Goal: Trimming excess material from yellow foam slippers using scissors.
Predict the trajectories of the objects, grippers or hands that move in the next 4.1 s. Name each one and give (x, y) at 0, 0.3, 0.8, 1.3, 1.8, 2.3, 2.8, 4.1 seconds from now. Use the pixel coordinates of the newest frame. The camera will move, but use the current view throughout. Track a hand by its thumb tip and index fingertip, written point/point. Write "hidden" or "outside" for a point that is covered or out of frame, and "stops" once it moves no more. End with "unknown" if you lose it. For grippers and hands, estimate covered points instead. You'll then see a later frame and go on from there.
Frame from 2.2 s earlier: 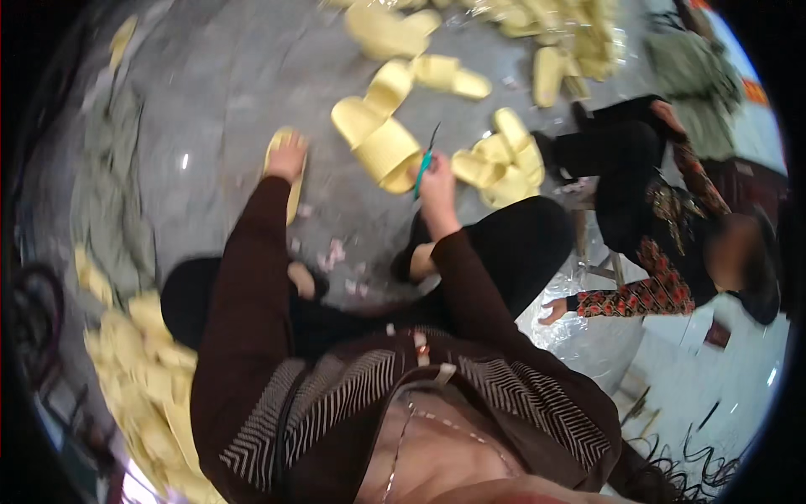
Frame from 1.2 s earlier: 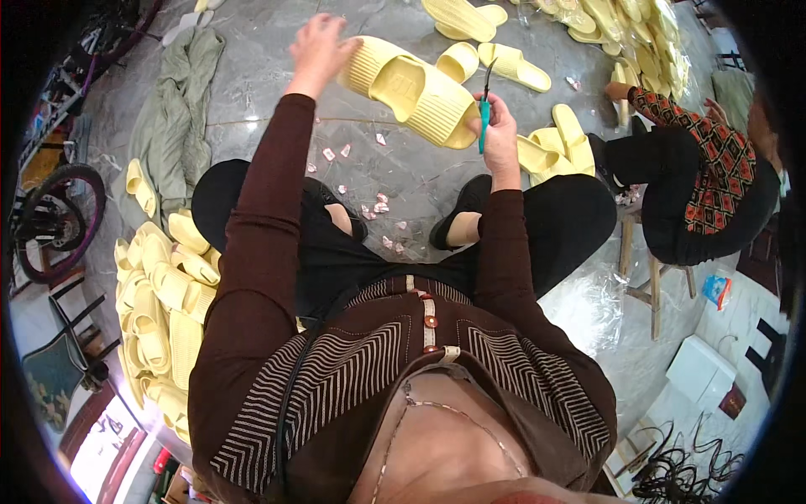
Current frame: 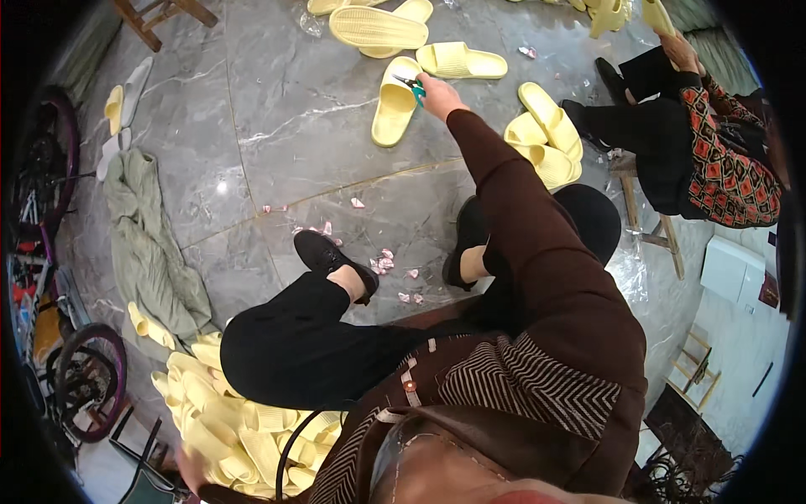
teal-handled scissors: (414, 87) (410, 108) (378, 165) (404, 194) (398, 222) (409, 183) (395, 194) (463, 132)
yellow foam slipper: (395, 101) (396, 106) (366, 242) (383, 245) (382, 245) (387, 238) (414, 257) (422, 160)
yellow foam slipper: (462, 60) (458, 85) (377, 189) (387, 184) (387, 184) (387, 184) (387, 184) (359, 159)
left hand: (180, 427)/(170, 414) (182, 460)/(175, 460) (331, 195)/(331, 176) (365, 213)/(367, 211) (368, 218)/(370, 217) (353, 213)/(351, 207) (399, 223)/(397, 226) (316, 146)/(327, 142)
right hand: (425, 95)/(425, 82) (413, 112)/(416, 102) (375, 184)/(374, 162) (401, 205)/(399, 196) (390, 232)/(391, 232) (396, 193)/(397, 185) (394, 200)/(392, 187) (453, 134)/(460, 116)

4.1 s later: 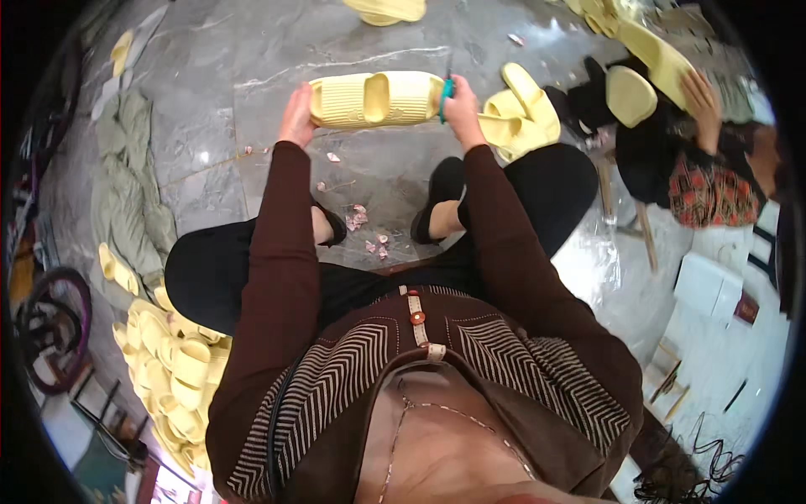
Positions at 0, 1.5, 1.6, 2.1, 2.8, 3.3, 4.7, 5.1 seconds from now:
teal-handled scissors: (447, 89) (466, 84) (442, 77) (364, 142) (360, 172) (353, 162) (424, 114) (420, 106)
yellow foam slipper: hidden (477, 66) (453, 48) (324, 110) (306, 154) (303, 162) (374, 89) (374, 102)
yellow foam slipper: hidden (450, 36) (427, 41) (373, 115) (351, 129) (351, 131) (355, 149) (355, 149)
left hand: (309, 83)/(319, 84) (106, 253)/(95, 239) (200, 123)/(190, 94) (352, 127)/(337, 120) (302, 150)/(313, 148) (298, 158)/(310, 153) unknown
right hand: (437, 90)/(446, 76) (464, 74)/(468, 77) (445, 69)/(457, 72) (362, 147)/(369, 128) (350, 173)/(346, 175) (344, 163)/(339, 166) (411, 120)/(420, 107) (387, 126)/(394, 116)

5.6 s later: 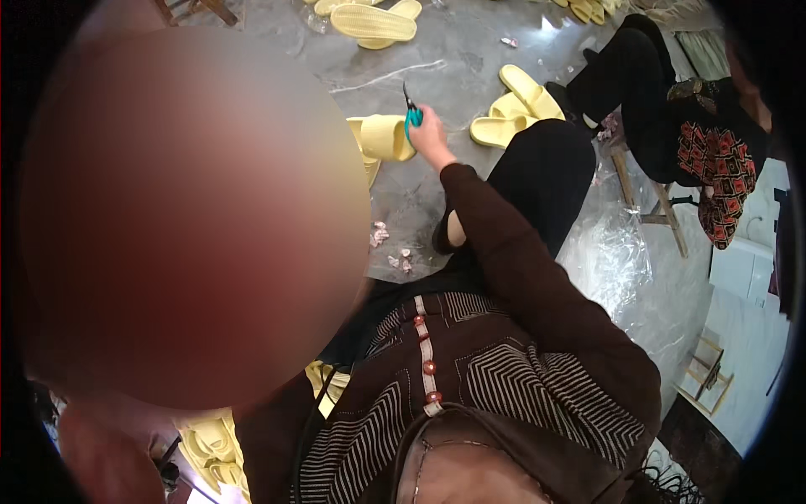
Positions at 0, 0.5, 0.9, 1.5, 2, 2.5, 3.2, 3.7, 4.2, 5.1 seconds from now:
teal-handled scissors: (412, 113) (397, 82) (418, 84) (455, 29) (436, 55) (448, 37) (464, 15) (431, 8) (428, 52) (338, 35)
yellow foam slipper: (378, 137) (380, 122) (395, 124) (413, 75) (409, 99) (407, 75) (402, 38) (213, 135) hidden hidden
yellow foam slipper: (370, 170) (370, 170) (338, 142) (307, 113) (345, 137) (322, 108) (312, 52) (155, 399) hidden hidden
yellow foam slipper: (397, 18) (397, 18) (397, 18) (397, 18) (397, 18) (397, 18) (397, 18) (397, 18) (397, 18) (363, 61)
left hand: (404, 303)/outside (328, 190)/(323, 187) (327, 178)/(329, 177) (271, 111)/(279, 101) (297, 128)/(302, 120) (284, 116)/(293, 104) (243, 168)/(211, 171) (184, 238)/(188, 213) (189, 458)/(184, 441) (177, 132)/(187, 118)
right hand: (413, 116)/(421, 105) (414, 88)/(410, 77) (422, 94)/(409, 82) (454, 51)/(440, 25) (434, 75)/(423, 54) (439, 53)/(429, 33) (452, 21)/outside (415, 22)/(403, 8) (417, 51)/(420, 53) (347, 38)/(339, 30)

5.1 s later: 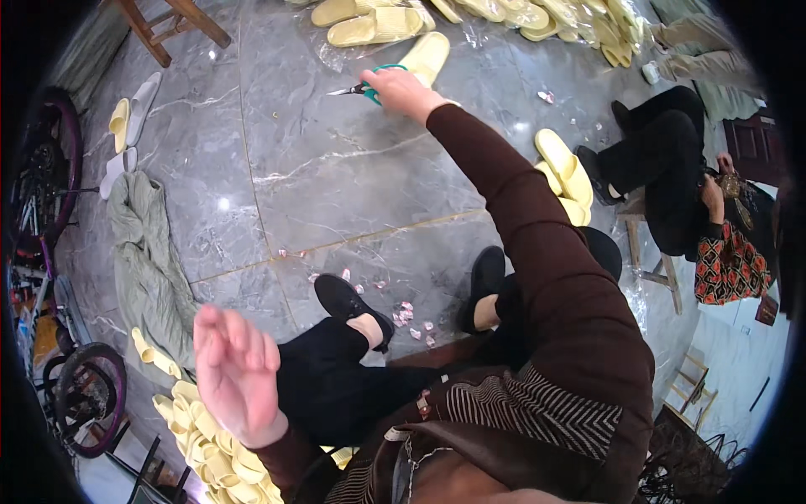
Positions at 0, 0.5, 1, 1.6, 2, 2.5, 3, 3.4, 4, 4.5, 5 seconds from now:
teal-handled scissors: (366, 88) (486, 172) (444, 288) (430, 269) (428, 265) (446, 243) (485, 162) (510, 136) (524, 140) (539, 128) (536, 118)
yellow foam slipper: (422, 64) (448, 242) (417, 289) (384, 268) (386, 271) (356, 260) (433, 188) (491, 189) (496, 225) (478, 193) (497, 219)
yellow foam slipper: (420, 148) (405, 213) (413, 220) (410, 223) (413, 226) (421, 243) (421, 243) (424, 231) (444, 311) (372, 270) (378, 271)
left hand: (208, 335)/(212, 308) (371, 239)/(357, 230) (388, 255)/(386, 225) (367, 254)/(340, 223) (366, 256)/(340, 226) (332, 249)/(306, 223) (399, 219)/(384, 203) (435, 229)/(430, 221) (406, 250)/(414, 241) (292, 190)/(279, 177) (243, 186)/(286, 173)
right hand: (377, 93)/(368, 81) (472, 179)/(479, 149) (441, 301)/(434, 277) (425, 287)/(418, 260) (424, 283)/(419, 259) (429, 254)/(428, 236) (478, 154)/(481, 144) (520, 141)/(520, 125) (521, 163)/(504, 138) (531, 153)/(513, 121) (521, 139)/(512, 104)

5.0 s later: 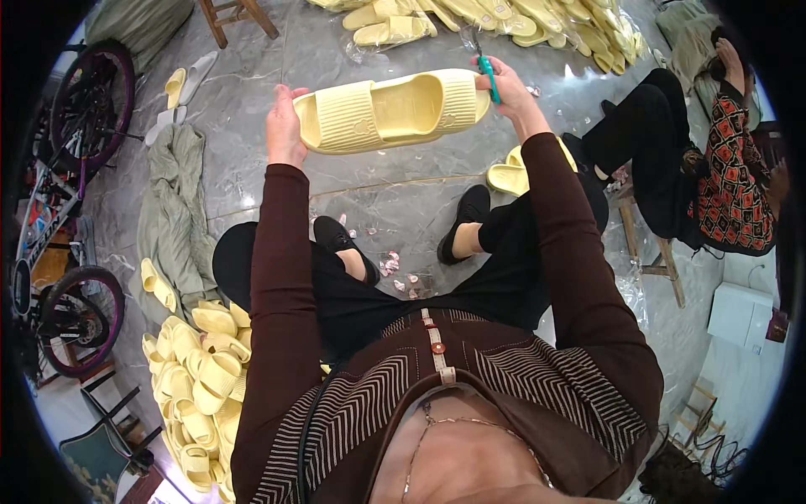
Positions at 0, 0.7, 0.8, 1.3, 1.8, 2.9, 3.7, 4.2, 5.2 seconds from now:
teal-handled scissors: (485, 68) (464, 79) (464, 74) (483, 121) (528, 137) (396, 195) (400, 238) (400, 234) (403, 224)
yellow foam slipper: (435, 103) (430, 112) (427, 109) (128, 270) hidden hidden hidden hidden hidden
yellow foam slipper: (346, 120) (368, 128) (371, 135) (129, 326) hidden hidden hidden hidden hidden
yellow foam slipper: (545, 141) (545, 141) (545, 141) (545, 141) (544, 146) (377, 185) (376, 193) stops
yellow foam slipper: (523, 156) (523, 156) (523, 156) (523, 156) hidden (418, 210) (406, 219) stops
left hand: (278, 88)/(306, 92) (312, 97)/(320, 100) (314, 114)/(312, 109) (127, 289)/(111, 269) (137, 315)/(125, 302) (382, 195)/(386, 194) (376, 208)/(376, 207) stops
right hand: (473, 81)/(468, 61) (454, 87)/(451, 75) (449, 83)/(448, 71) (489, 132)/(488, 132) (525, 143)/(527, 147) (393, 203)/(395, 193) (389, 236)/(394, 244) (388, 231)/(391, 238) (391, 220)/(393, 228)

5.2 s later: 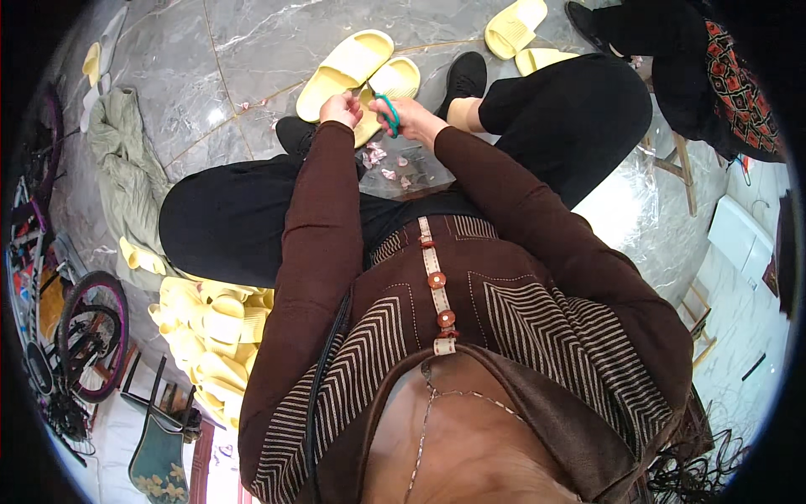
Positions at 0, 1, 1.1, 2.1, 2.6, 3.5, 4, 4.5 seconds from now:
teal-handled scissors: (384, 106) (400, 78) (403, 73) outside outside (514, 5) outside outside
yellow foam slipper: (344, 74) (341, 43) (335, 41) outside (308, 18) (190, 391) hidden hidden
yellow foam slipper: (387, 96) (378, 109) (380, 104) outside outside hidden hidden hidden
yellow foam slipper: (515, 26) (515, 26) (515, 26) (515, 26) (515, 26) (520, 20) outside outside
yellow foam slipper: (543, 59) (543, 59) (543, 59) (543, 59) (543, 59) (543, 59) (505, 8) (298, 72)
left hand: (348, 92)/(350, 91) (346, 42)/(349, 36) (340, 35)/(340, 31) (211, 6)/(220, 4) (226, 17)/(255, 11) (102, 267)/(88, 251) (124, 350)/(110, 345) (149, 277)/(124, 268)
right hand: (369, 104)/(373, 112) (396, 85)/(409, 70) (398, 80)/(411, 65) outside outside (519, 12)/(524, 14) outside outside

